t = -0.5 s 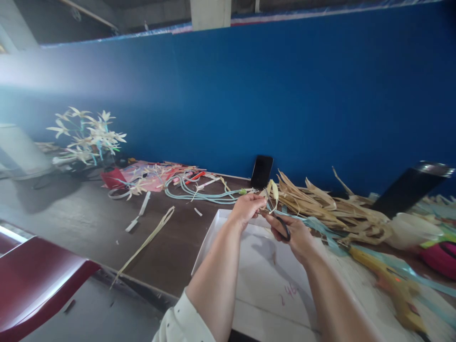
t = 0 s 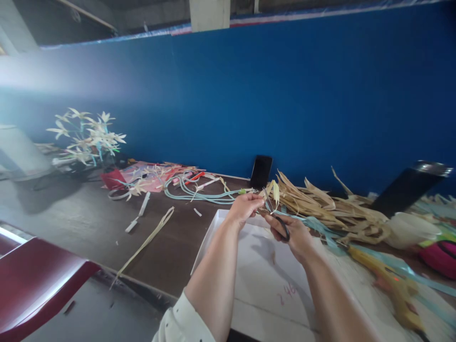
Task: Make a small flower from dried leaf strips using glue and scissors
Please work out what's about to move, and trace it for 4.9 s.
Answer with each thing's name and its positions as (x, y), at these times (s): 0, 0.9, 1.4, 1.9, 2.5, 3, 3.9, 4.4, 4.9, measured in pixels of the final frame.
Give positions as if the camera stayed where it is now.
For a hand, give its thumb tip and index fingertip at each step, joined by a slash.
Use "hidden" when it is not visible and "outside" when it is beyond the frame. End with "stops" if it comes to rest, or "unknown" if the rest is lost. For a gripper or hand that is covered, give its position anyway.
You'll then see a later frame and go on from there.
black-handled scissors: (279, 221) (279, 220) (278, 219) (278, 219) (275, 219) (270, 226) (273, 218) stops
pale yellow dried leaf strip: (274, 191) (275, 190) (278, 193) (280, 199) (280, 203) (256, 193) hidden hidden hidden
left hand: (265, 201)/(264, 201) (267, 200)/(266, 202) (265, 200)/(264, 201) (264, 196)/(262, 199) (262, 194)/(261, 199) (245, 186)/(245, 192) (254, 189)/(253, 193) (260, 194)/(257, 200) (261, 196)/(258, 201)
right hand: (268, 218)/(276, 234) (270, 218)/(276, 232) (270, 218)/(277, 233) (270, 218)/(278, 234) (266, 218)/(272, 231) (264, 228)/(261, 221) (265, 222)/(267, 226) stops

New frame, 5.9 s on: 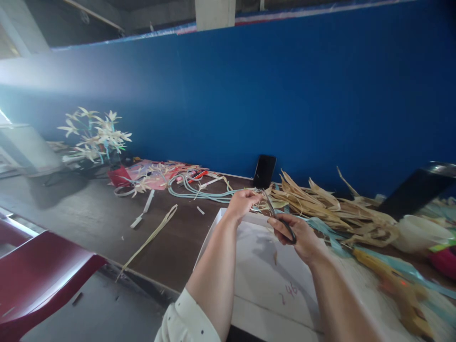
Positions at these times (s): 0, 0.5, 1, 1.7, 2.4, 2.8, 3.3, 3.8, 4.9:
black-handled scissors: (276, 218) (276, 218) (276, 218) (276, 218) (276, 217) (276, 218) (287, 214) (288, 213) (276, 219)
left hand: (263, 195)/(260, 200) (263, 196)/(259, 201) (263, 195)/(259, 201) (263, 194)/(260, 198) (263, 193)/(262, 199) (264, 194)/(262, 199) (266, 196)/(263, 198) (270, 201)/(269, 201) (265, 196)/(265, 197)
right hand: (271, 220)/(272, 226) (271, 221)/(271, 228) (271, 221)/(270, 227) (270, 222)/(269, 226) (270, 220)/(271, 226) (270, 220)/(270, 225) (277, 212)/(277, 211) (277, 210)/(278, 211) (266, 221)/(265, 216)

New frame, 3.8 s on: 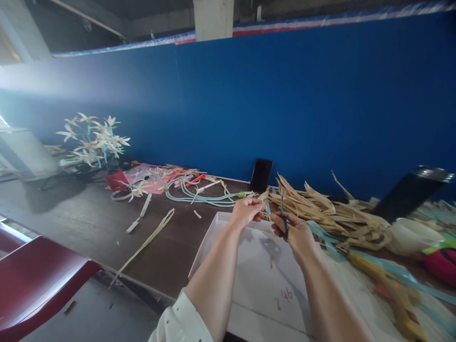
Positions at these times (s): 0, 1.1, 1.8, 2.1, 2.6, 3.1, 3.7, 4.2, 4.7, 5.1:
black-handled scissors: (284, 217) (272, 223) (271, 222) (271, 223) (271, 223) (271, 222) (274, 222) (288, 214) stops
small petal-shaped dried leaf piece: (263, 198) (262, 196) (262, 196) (262, 196) (262, 197) (263, 197) (263, 197) (271, 210) (273, 212) (274, 213)
left hand: (266, 204)/(265, 205) (261, 200)/(260, 200) (263, 201)/(262, 202) (262, 201)/(261, 203) (262, 201)/(261, 203) (264, 201)/(262, 203) (263, 201)/(261, 202) (271, 213)/(271, 212) (273, 213)/(272, 214) (275, 211)/(272, 211)
right hand: (272, 214)/(274, 214) (262, 225)/(261, 220) (262, 225)/(261, 221) (261, 225)/(261, 221) (262, 225)/(262, 222) (262, 224)/(261, 222) (264, 221)/(263, 219) (274, 214)/(277, 208) stops

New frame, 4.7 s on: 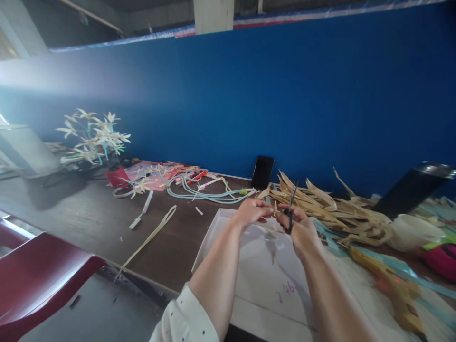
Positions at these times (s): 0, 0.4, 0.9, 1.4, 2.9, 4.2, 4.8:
left hand: (275, 210)/(274, 210) (277, 208)/(274, 207) (275, 205)/(274, 207) (275, 205)/(274, 206) (284, 213)/(278, 211) stops
right hand: (275, 213)/(280, 206) (275, 213)/(279, 207) (275, 213)/(277, 207) (274, 215)/(276, 206) (277, 212)/(285, 205) (285, 208)/(287, 204) (285, 208)/(286, 203)

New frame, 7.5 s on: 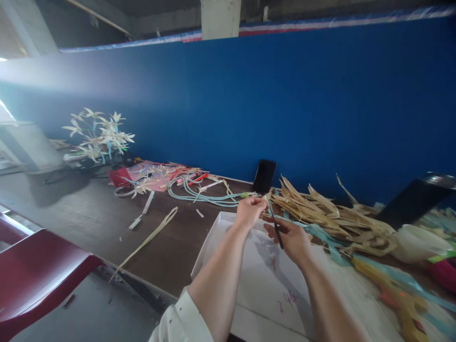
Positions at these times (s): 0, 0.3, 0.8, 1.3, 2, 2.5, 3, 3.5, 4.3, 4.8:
black-handled scissors: (276, 227) (277, 227) (277, 226) (300, 215) (302, 217) (302, 217) (303, 218) (306, 215) (322, 218) (325, 217)
small petal-shaped dried leaf piece: (267, 199) (267, 200) (267, 199) (277, 212) (284, 223) (284, 219) (285, 217) (284, 219) (274, 232) (271, 238)
left hand: (267, 203)/(268, 205) (267, 202)/(267, 205) (267, 202)/(267, 205) (279, 214)/(277, 215) (285, 227)/(283, 223) (287, 221)/(280, 221) (288, 217)/(282, 221) (286, 220)/(281, 220) (279, 227)/(277, 231) (274, 230)/(273, 229)
right hand: (267, 227)/(266, 218) (267, 228)/(267, 220) (266, 226)/(267, 220) (285, 214)/(290, 205) (287, 215)/(291, 208) (288, 214)/(292, 207) (293, 215)/(292, 210) (292, 213)/(294, 207) (305, 210)/(309, 208) (309, 209)/(312, 208)

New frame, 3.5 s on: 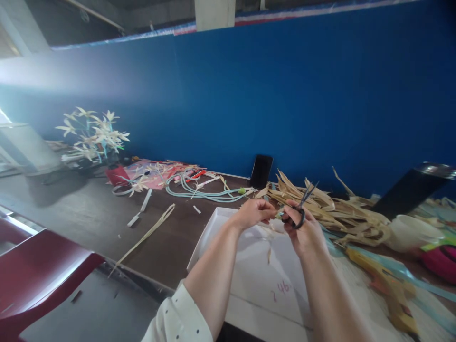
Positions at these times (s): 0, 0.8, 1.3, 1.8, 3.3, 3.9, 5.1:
black-handled scissors: (299, 208) (315, 210) (318, 210) (316, 210) (310, 210) (309, 210) (299, 209)
small petal-shaped dried leaf piece: (279, 213) (270, 225) (269, 232) stops
left hand: (279, 213)/(275, 214) (274, 221)/(272, 224) (269, 224)/(269, 223) (263, 209)/(264, 209) (271, 214)/(267, 213) stops
right hand: (285, 207)/(288, 201) (298, 203)/(303, 201) (302, 203)/(306, 201) (300, 202)/(303, 201) (297, 204)/(298, 204) (297, 204)/(298, 203) (286, 206)/(289, 200)

